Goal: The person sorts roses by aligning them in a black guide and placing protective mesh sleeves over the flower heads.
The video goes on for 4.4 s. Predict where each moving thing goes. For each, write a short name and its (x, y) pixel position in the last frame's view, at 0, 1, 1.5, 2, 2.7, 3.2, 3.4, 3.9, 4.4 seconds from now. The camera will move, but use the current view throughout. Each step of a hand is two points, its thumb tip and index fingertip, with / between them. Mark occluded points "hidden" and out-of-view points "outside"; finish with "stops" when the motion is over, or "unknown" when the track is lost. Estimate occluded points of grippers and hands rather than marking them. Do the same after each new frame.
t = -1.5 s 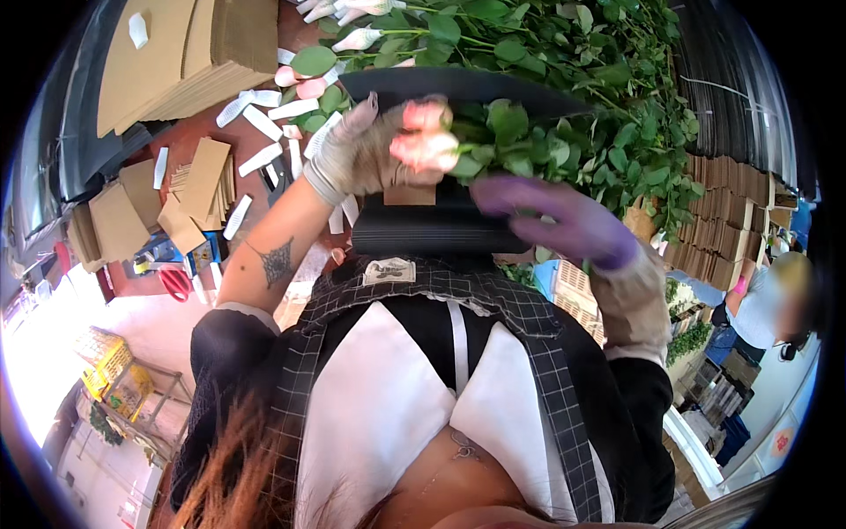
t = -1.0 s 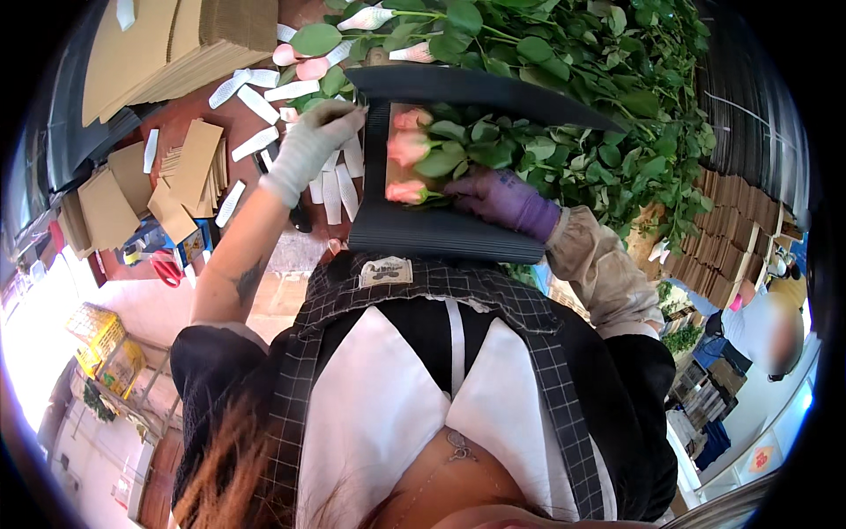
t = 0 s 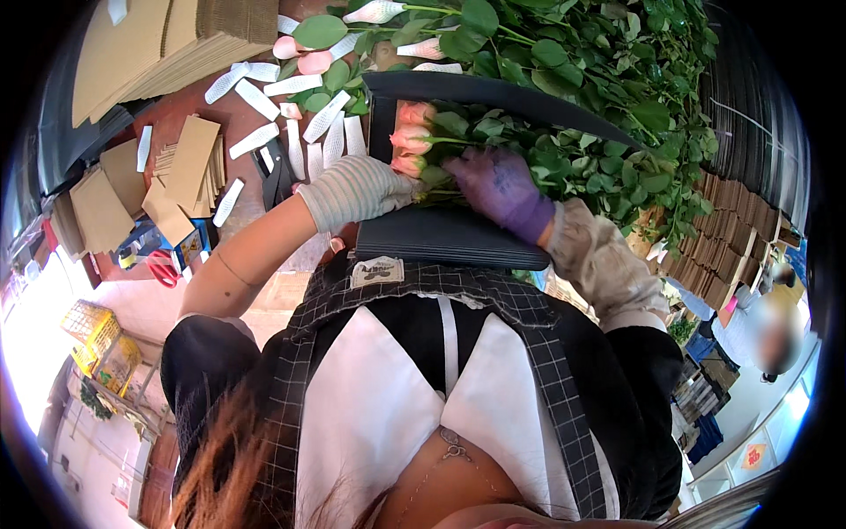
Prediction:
bunch of pink roses: (492, 143) (485, 144) (476, 167) (471, 178) (489, 175) stops
rose in white mesh sleeve: hidden hidden hidden (485, 28) (471, 25) hidden (667, 60) outside hidden
left hand: (401, 202)/(410, 189) (394, 189)/(408, 173) (422, 183)/(416, 154) (414, 176)/(421, 144) (421, 185)/(426, 144) (353, 3)/outside (438, 91)/outside outside (396, 35)/(387, 26)
right hand: (467, 177)/(454, 166) (448, 157)/(432, 143) (458, 128)/(458, 120) (449, 142)/(445, 129) (472, 28)/(478, 14) unknown

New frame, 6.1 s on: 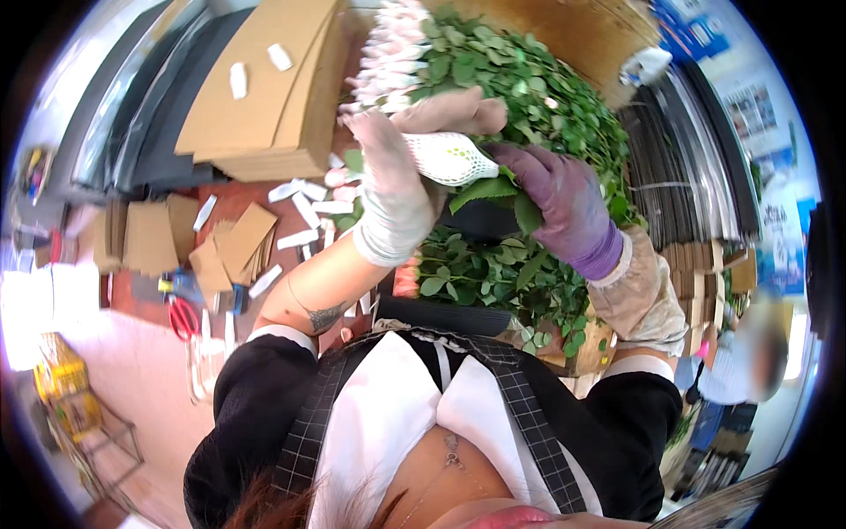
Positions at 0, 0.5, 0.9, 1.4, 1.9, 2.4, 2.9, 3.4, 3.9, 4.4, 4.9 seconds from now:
single pink rose: (516, 185) (577, 199) (521, 252) (441, 274) (482, 238) (440, 243) (438, 239) stops
left hand: (359, 122)/(477, 102) (231, 327)/(225, 322) (417, 267)/(419, 240) (416, 289)/(422, 259) (417, 299)/(423, 274) (413, 294)/(427, 271) (414, 284)/(423, 265) (302, 232)/(301, 222) (422, 275)/(422, 254) (418, 274)/(417, 259) (174, 179)/(169, 155)
right hand: (495, 203)/(482, 147) (573, 195)/(571, 146) (525, 261)/(514, 221) (455, 286)/(431, 262) (502, 263)/(466, 234) (453, 259)/(429, 240) (439, 267)/(425, 246) (436, 273)/(421, 258) (438, 243)/(442, 239) (435, 248)/(438, 243) (467, 266)/(464, 247)

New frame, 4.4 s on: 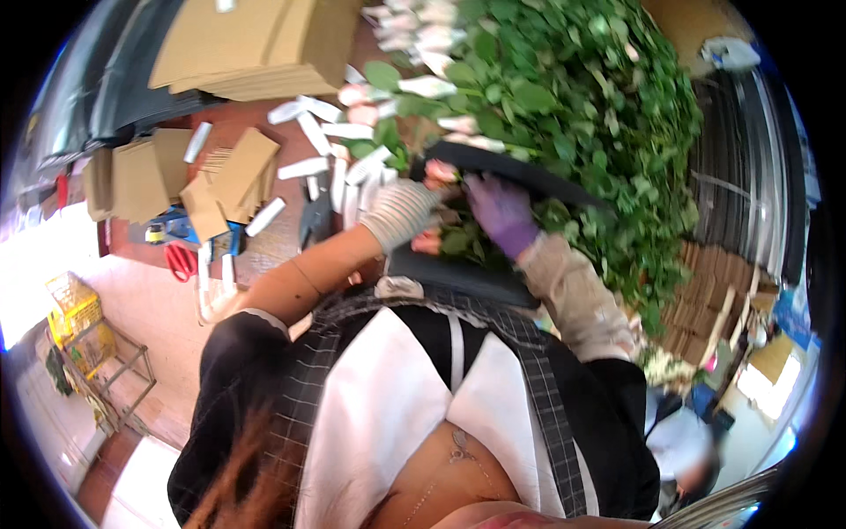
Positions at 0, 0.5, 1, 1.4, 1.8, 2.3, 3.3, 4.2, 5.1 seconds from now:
black corrugated sheet: hidden (151, 29) (118, 51) (163, 90) (144, 102) hidden hidden (504, 173) (503, 174)
small cardboard piece: hidden hidden hidden hidden hidden hidden (245, 165) (245, 165) (234, 135)
left hand: (445, 217)/(445, 198) (160, 107)/(151, 83) (104, 57)/(106, 49) (153, 107)/(145, 91) (135, 93)/(127, 85) unknown
right hand: (470, 189)/(474, 184) (507, 231)/(507, 207) (531, 228)/(530, 205) (502, 240)/(501, 217) (490, 245)/(490, 219) (382, 142)/(361, 122) unknown

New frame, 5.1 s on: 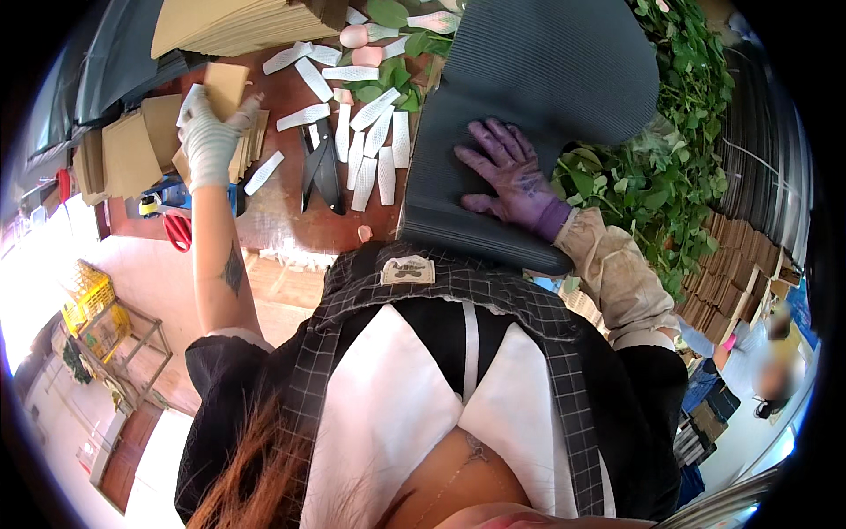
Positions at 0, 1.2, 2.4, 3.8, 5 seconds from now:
black corrugated sheet: (529, 119) (530, 93) (511, 77) (516, 242) (504, 263)
small cardboard piece: (225, 93) (465, 158) (471, 174) hidden hidden
left hand: (253, 98)/(202, 88) (430, 157)/(414, 166) (454, 210)/(471, 153) (453, 34)/(465, 15) (527, 95)/(522, 62)
right hand: (469, 203)/(461, 151) (464, 204)/(465, 151) (608, 26)/(600, 17) (725, 352)/(716, 313) unknown

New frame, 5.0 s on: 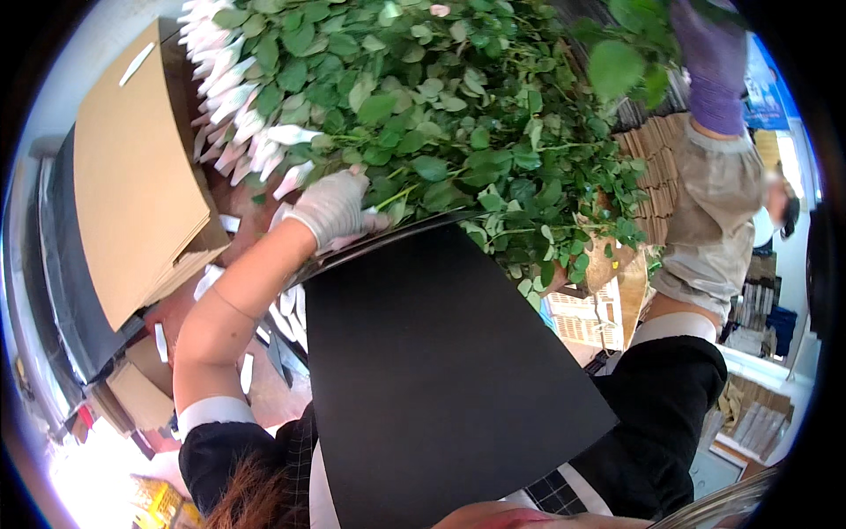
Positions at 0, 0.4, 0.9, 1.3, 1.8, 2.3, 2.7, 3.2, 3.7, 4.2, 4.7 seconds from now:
black corrugated sheet: (430, 364) (430, 364) (439, 357) (371, 227) stops
bunch of three pink roses: (641, 46) (508, 75) (758, 185) (777, 222) (521, 203) (484, 221) (517, 214) (523, 113) (507, 223) (427, 261) (486, 206)
white mesh sleeve: hidden hidden hidden hidden (450, 204) (334, 389) (286, 343) (350, 422) (346, 449) (344, 467) hidden
white mesh sleeve: hidden hidden hidden hidden (383, 248) (367, 284) (334, 329) (259, 379) (327, 441) hidden hidden
white mesh sleeve: hidden hidden hidden hidden (462, 285) (435, 301) (454, 302) (433, 155) (413, 310) (361, 426) hidden
left hand: (380, 209)/(361, 179) (340, 126)/(371, 121) (323, 417)/(354, 390) (276, 318)/(273, 306) (327, 277)/(359, 155) (234, 416)/(371, 307) (303, 355)/(316, 293) (314, 376)/(284, 334) (393, 431)/(380, 434) (314, 437)/(336, 430) (282, 404)/(269, 389)

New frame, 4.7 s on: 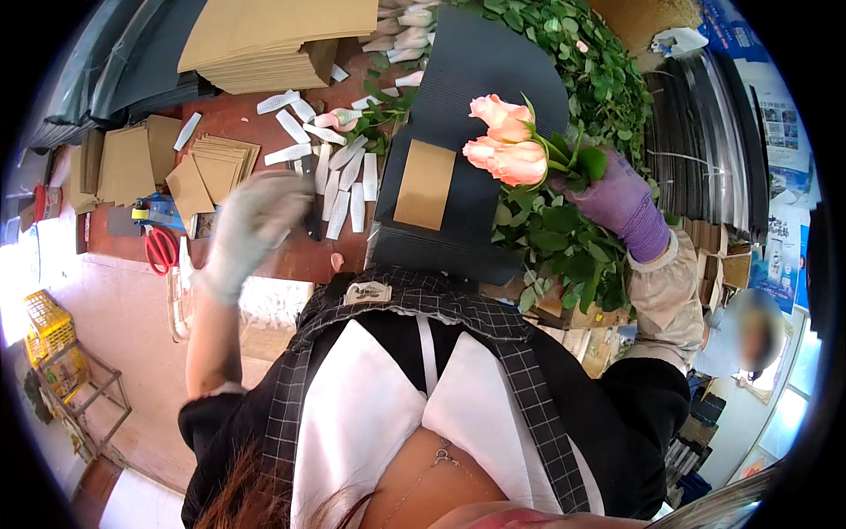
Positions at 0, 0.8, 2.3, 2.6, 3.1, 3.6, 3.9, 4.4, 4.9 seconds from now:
black corrugated sheet: (469, 126) (469, 126) (469, 126) (469, 126) (469, 126) (473, 104) (474, 130) stops
bunch of three pink roses: (562, 161) (470, 185) (461, 204) (458, 218) (455, 220) (480, 215) (457, 215) (458, 227) (448, 230)
left hand: (301, 209)/(298, 190) (416, 241)/(414, 232) (413, 210)/(411, 206) (404, 216)/(404, 213) (409, 184)/(416, 162) (412, 214)/(418, 199) (412, 221)/(420, 205) (361, 189)/(358, 168) (416, 223)/(426, 195)
right hand: (546, 178)/(556, 155) (454, 205)/(453, 197) (454, 195)/(448, 170) (451, 204)/(434, 185) (450, 201)/(431, 182) (526, 63)/(527, 46) (462, 197)/(458, 183) (450, 210)/(440, 193) (450, 209)/(443, 196)

